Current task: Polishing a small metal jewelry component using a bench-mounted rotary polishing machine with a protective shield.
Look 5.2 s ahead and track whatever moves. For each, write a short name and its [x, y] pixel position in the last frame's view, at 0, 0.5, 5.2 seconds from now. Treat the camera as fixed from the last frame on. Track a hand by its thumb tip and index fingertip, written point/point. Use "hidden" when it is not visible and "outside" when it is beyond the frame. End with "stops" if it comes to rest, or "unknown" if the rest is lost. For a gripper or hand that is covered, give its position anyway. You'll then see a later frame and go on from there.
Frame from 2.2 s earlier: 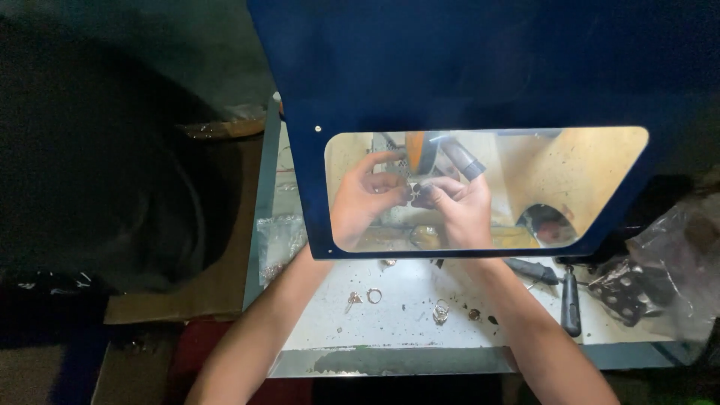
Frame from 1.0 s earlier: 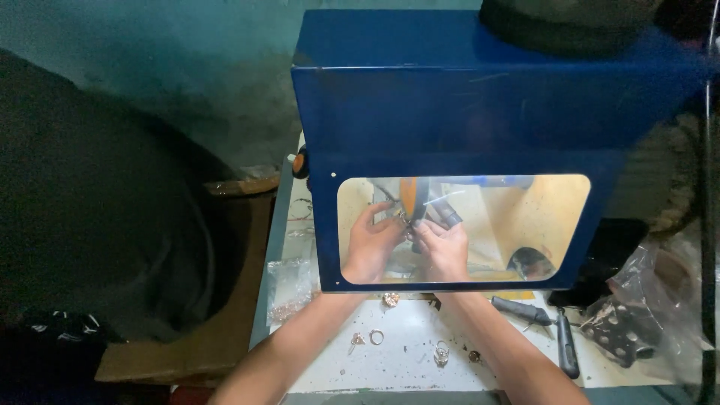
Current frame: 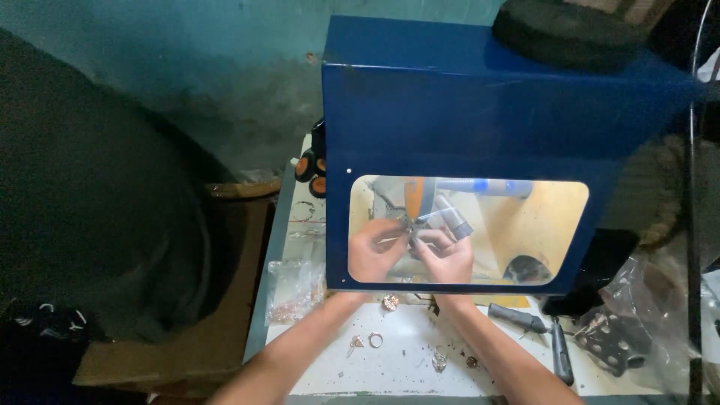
small metal ring: [412, 228] [410, 232] [392, 216]
left hand: [410, 235]/[404, 224] [406, 237]/[406, 225] [385, 215]/[396, 220]
right hand: [411, 239]/[439, 211] [414, 239]/[448, 207] outside

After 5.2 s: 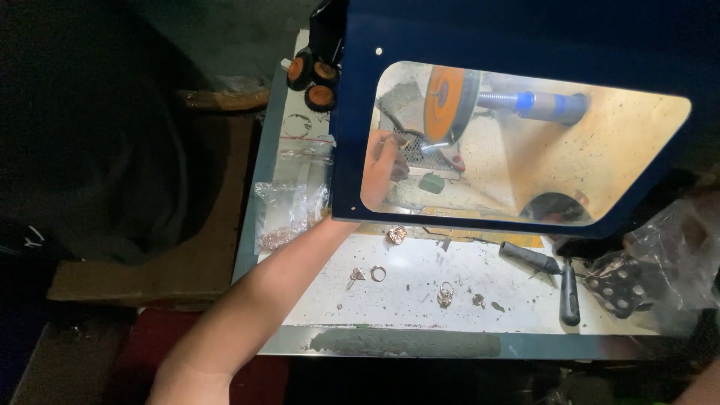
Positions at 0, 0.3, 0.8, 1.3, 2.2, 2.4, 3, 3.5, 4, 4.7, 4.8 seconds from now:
small metal ring: [403, 139] [403, 141] [427, 155] [431, 147] [436, 152] [435, 150] [435, 151] [437, 154] stops
left hand: [394, 138]/[406, 145] [394, 136]/[404, 142] [430, 161]/[422, 146] [429, 148]/[419, 126] [437, 157]/[415, 104] [436, 151]/[411, 100] [438, 150]/[399, 101] [429, 151]/[416, 121] [430, 152]/[418, 126] [430, 150]/[421, 135] [430, 151]/[424, 134]
right hand: [699, 340]/[708, 329] [516, 306]/[540, 286] [427, 165]/[447, 145] [431, 151]/[466, 131] [433, 159]/[470, 128] [436, 153]/[467, 128] [440, 161]/[473, 144] [436, 154]/[483, 123] [436, 156]/[476, 135] [435, 158]/[476, 133] [432, 162]/[473, 134]

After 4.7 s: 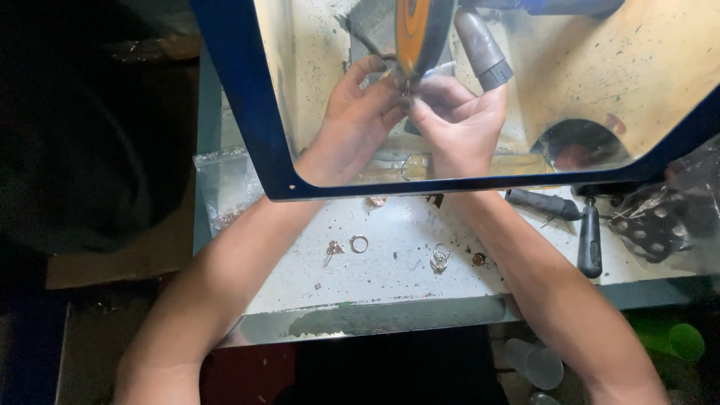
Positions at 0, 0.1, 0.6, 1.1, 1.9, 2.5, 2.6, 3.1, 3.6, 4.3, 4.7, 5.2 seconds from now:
small metal ring: [407, 92] [405, 94] [409, 89] [411, 88] [404, 87] [406, 81] [404, 80] [401, 76] [403, 91] [409, 87] [404, 82] [405, 81]
left hand: [399, 86]/[389, 64] [400, 87]/[392, 62] [399, 87]/[396, 73] [401, 88]/[396, 69] [396, 84]/[381, 80] [401, 85]/[386, 66] [402, 81]/[386, 65] [398, 75]/[382, 56] [395, 89]/[397, 64] [405, 89]/[378, 48] [403, 84]/[376, 40] [400, 80]/[373, 53]
right hand: [406, 96]/[463, 52] [405, 101]/[459, 53] [409, 92]/[469, 48] [410, 87]/[468, 51] [404, 89]/[464, 51] [413, 93]/[465, 52] [410, 87]/[463, 50] [401, 78]/[461, 44] [407, 97]/[462, 73] [413, 90]/[470, 46] [408, 85]/[467, 47] [405, 87]/[454, 55]

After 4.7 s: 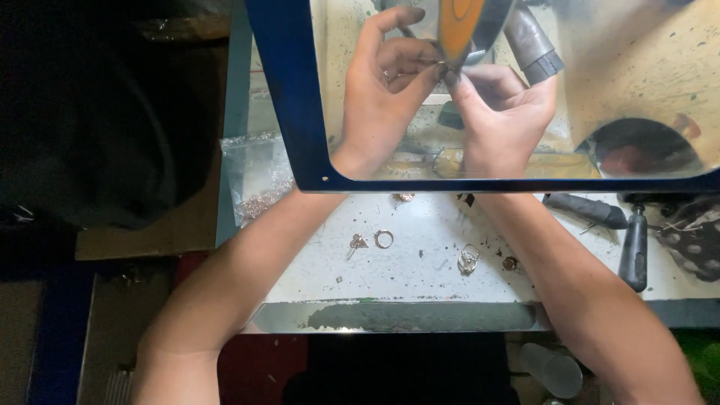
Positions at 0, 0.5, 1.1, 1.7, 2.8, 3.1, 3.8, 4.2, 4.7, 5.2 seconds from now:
small metal ring: [446, 66] [447, 65] [439, 68] [446, 81] [455, 74] [453, 83] [456, 74] stops
left hand: [445, 68]/[420, 18] [442, 64]/[416, 33] [433, 65]/[413, 26] [444, 78]/[444, 53] [438, 71]/[415, 30] [449, 86]/[425, 25] [447, 75]/[439, 40] [445, 74]/[428, 43] stops
right hand: [449, 70]/[518, 30] [446, 73]/[502, 38] [444, 75]/[511, 36] [448, 90]/[500, 71] [462, 72]/[522, 44] [458, 79]/[530, 33] [456, 77]/[528, 42] [457, 72]/[532, 25] [455, 81]/[524, 47] [460, 70]/[524, 46]

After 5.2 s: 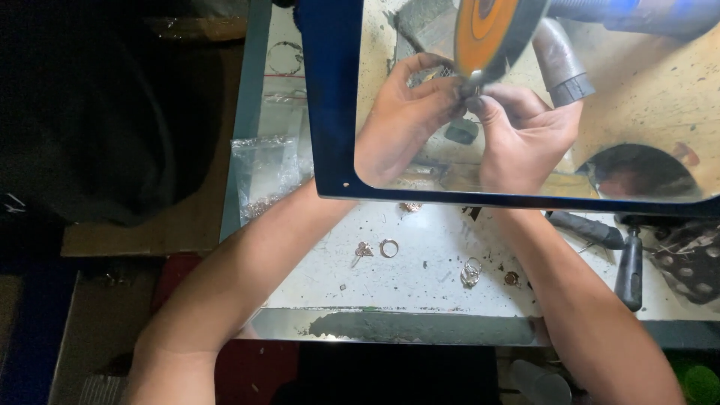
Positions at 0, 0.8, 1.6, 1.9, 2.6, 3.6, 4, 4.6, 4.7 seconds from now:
small metal ring: [472, 93] [465, 97] [463, 82] [461, 95] [456, 90] [456, 102] [458, 104] [465, 96] [465, 96]
left hand: [459, 90]/[446, 63] [458, 95]/[452, 55] [464, 82]/[449, 64] [448, 99]/[465, 89] [446, 79]/[462, 81] [452, 104]/[450, 74] [449, 103]/[448, 81] [452, 69]/[453, 60] [452, 68]/[453, 59]
right hand: [474, 89]/[537, 70] [463, 109]/[535, 69] [457, 88]/[529, 68] [467, 102]/[529, 72] [459, 95]/[519, 54] [460, 100]/[503, 48] [463, 99]/[513, 49] [471, 85]/[518, 55] [472, 83]/[517, 52]

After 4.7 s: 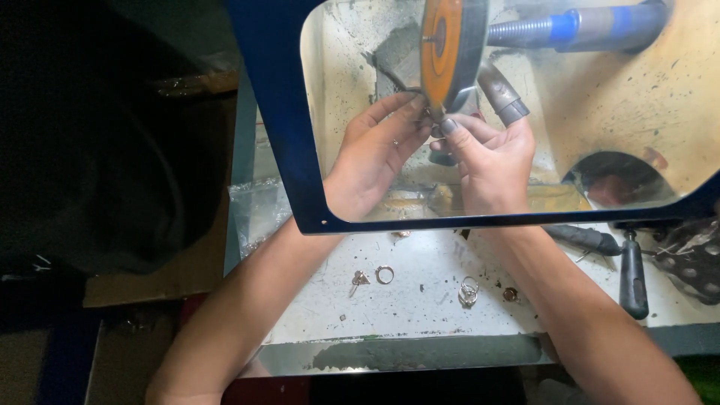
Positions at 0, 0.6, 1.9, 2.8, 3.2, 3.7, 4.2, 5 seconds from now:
left hand: [420, 104]/[422, 95] [415, 125]/[426, 126] [423, 135]/[422, 100] [419, 107]/[424, 97] [413, 106]/[422, 96] [417, 118]/[427, 118] [428, 128]/[423, 103] [431, 118]/[420, 104]
right hand: [438, 117]/[480, 83] [429, 135]/[473, 95] [433, 126]/[475, 80] [445, 119]/[484, 75] [440, 122]/[478, 88] [425, 134]/[478, 99] [437, 133]/[481, 113] [437, 123]/[500, 86]

